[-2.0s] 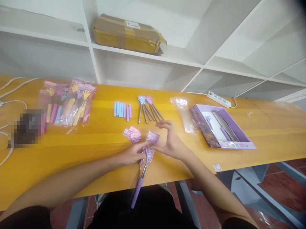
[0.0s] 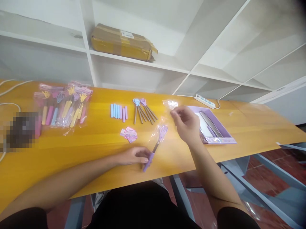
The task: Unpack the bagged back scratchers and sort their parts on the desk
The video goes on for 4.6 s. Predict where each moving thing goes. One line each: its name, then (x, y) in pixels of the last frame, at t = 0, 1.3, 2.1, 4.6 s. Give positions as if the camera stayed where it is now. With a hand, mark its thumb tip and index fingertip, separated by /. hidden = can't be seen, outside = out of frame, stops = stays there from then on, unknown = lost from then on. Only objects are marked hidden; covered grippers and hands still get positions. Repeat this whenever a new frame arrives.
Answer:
purple back scratcher claw with metal shaft: (160, 137) (160, 134) (163, 135) (237, 87)
purple handle grip: (149, 162) (145, 149) (149, 152) (158, 164)
clear plastic bag: (163, 123) (179, 111) (177, 116) (177, 116)
left hand: (149, 161)/(151, 159) (148, 151)/(149, 158) (150, 153)/(144, 163) (155, 166)/(148, 178)
right hand: (168, 113)/(170, 116) (183, 100)/(183, 97) (156, 142)/(154, 148) (230, 89)/(213, 94)

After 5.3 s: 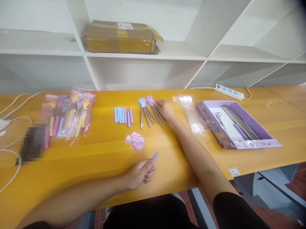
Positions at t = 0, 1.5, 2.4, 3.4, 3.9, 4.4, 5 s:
purple handle grip: (154, 158) (136, 117) (132, 118) stops
blue back scratcher claw with metal shaft: (65, 109) (65, 109) (65, 109) (63, 109) (62, 109) (34, 87) (140, 154)
blue handle grip: (61, 126) (61, 126) (61, 126) (61, 127) (61, 128) (43, 124) (129, 179)
clear plastic bag: (63, 117) (63, 117) (63, 117) (62, 118) (61, 118) (38, 103) (133, 167)
pink label card: hidden hidden hidden hidden hidden (27, 60) (153, 134)
left hand: (153, 160)/(148, 171) (142, 147)/(147, 154) (144, 149)/(148, 157) (72, 102)/(75, 101) (70, 112)/(56, 117) (29, 88)/(39, 94) (147, 149)/(141, 146)
right hand: (157, 104)/(155, 105) (133, 114)/(133, 108) (130, 127)/(129, 116) (174, 127)/(170, 127) (174, 126)/(170, 127) (177, 123)/(174, 124) (144, 137)/(140, 136)

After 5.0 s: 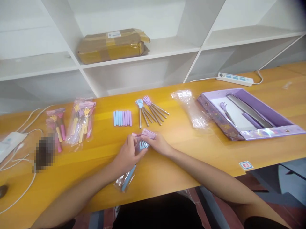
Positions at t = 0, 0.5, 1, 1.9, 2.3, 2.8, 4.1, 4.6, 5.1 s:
blue back scratcher claw with metal shaft: (139, 154) (137, 153) (139, 154) (140, 154) (141, 160) (140, 160) (168, 139) (156, 147) (162, 145)
blue handle grip: (128, 179) (129, 181) (130, 181) (129, 181) (126, 185) (126, 185) (149, 153) (145, 158) (146, 157)
clear plastic bag: (132, 167) (131, 166) (133, 167) (133, 167) (133, 172) (131, 170) (167, 134) hidden (210, 61)
pink label card: (149, 134) (140, 135) (141, 136) (146, 137) (151, 128) (152, 142) (134, 142) stops
left hand: (145, 149)/(138, 146) (143, 147)/(141, 146) (145, 149)/(142, 150) (146, 149)/(144, 150) (148, 155)/(151, 149) (150, 155)/(152, 150) (148, 162)/(151, 160) (149, 165)/(152, 163) (149, 162)/(151, 166)
right hand: (139, 137)/(137, 136) (143, 137)/(142, 135) (144, 139)/(142, 137) (153, 129)/(149, 134) (151, 125)/(151, 128) (149, 133)/(145, 136) (204, 110)/(205, 112) (184, 105)/(187, 105) (210, 68)/(210, 77)

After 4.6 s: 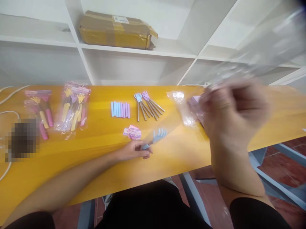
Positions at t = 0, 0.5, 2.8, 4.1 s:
blue back scratcher claw with metal shaft: (157, 137) (162, 136) hidden (141, 103)
blue handle grip: (145, 147) (145, 147) (169, 183) (153, 153)
clear plastic bag: (256, 57) (212, 66) (185, 109) (185, 109)
left hand: (150, 153)/(150, 153) (150, 151)/(149, 155) (165, 189)/(157, 195) (153, 155)/(147, 165)
right hand: (216, 90)/(212, 92) (206, 74)/(206, 82) unknown

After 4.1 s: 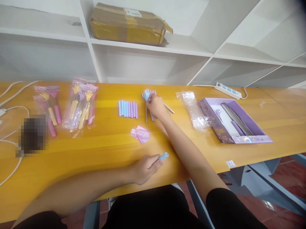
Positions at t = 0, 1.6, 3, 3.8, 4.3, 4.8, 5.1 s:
blue handle grip: (163, 157) (119, 108) stops
purple back scratcher claw with metal shaft: hidden hidden hidden (13, 42) (159, 142) (158, 147) (156, 151)
purple handle grip: hidden hidden hidden (43, 99) (151, 172) (153, 177) (145, 181)
clear plastic bag: hidden hidden hidden (27, 59) (159, 157) (161, 160) (159, 162)
pink label card: hidden hidden hidden outside (155, 125) (152, 130) (155, 134)
left hand: (164, 160)/(156, 169) (119, 112)/(117, 104) unknown
right hand: (149, 101)/(148, 99) (179, 114)/(174, 114) (180, 114)/(172, 120) (182, 113)/(174, 118) (159, 131)/(154, 131) (157, 133)/(157, 132) (162, 128)/(164, 129)

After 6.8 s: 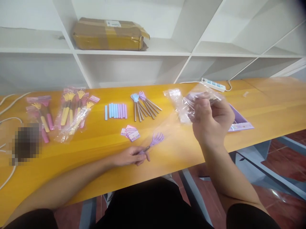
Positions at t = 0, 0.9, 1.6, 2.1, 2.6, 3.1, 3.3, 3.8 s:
purple back scratcher claw with metal shaft: (154, 142) (153, 135) (165, 140) (260, 113) (153, 92) (149, 101) stops
purple handle grip: (141, 153) (141, 148) (148, 155) (157, 179) (144, 152) (144, 149) (144, 149) (137, 150)
clear plastic bag: (192, 106) (185, 107) stops
left hand: (147, 156)/(148, 161) (145, 148)/(147, 157) (150, 155)/(152, 166) (158, 178)/(149, 185) (146, 152)/(139, 160) (146, 150)/(139, 158) (146, 150)/(139, 158) (142, 142)/(144, 151)
right hand: (193, 106)/(189, 105) (187, 97)/(186, 94) (151, 151)/(147, 157) (282, 101)/(250, 108) (154, 94)/(155, 96) (149, 97)/(151, 99) (149, 97)/(150, 100) (143, 134)/(142, 133)

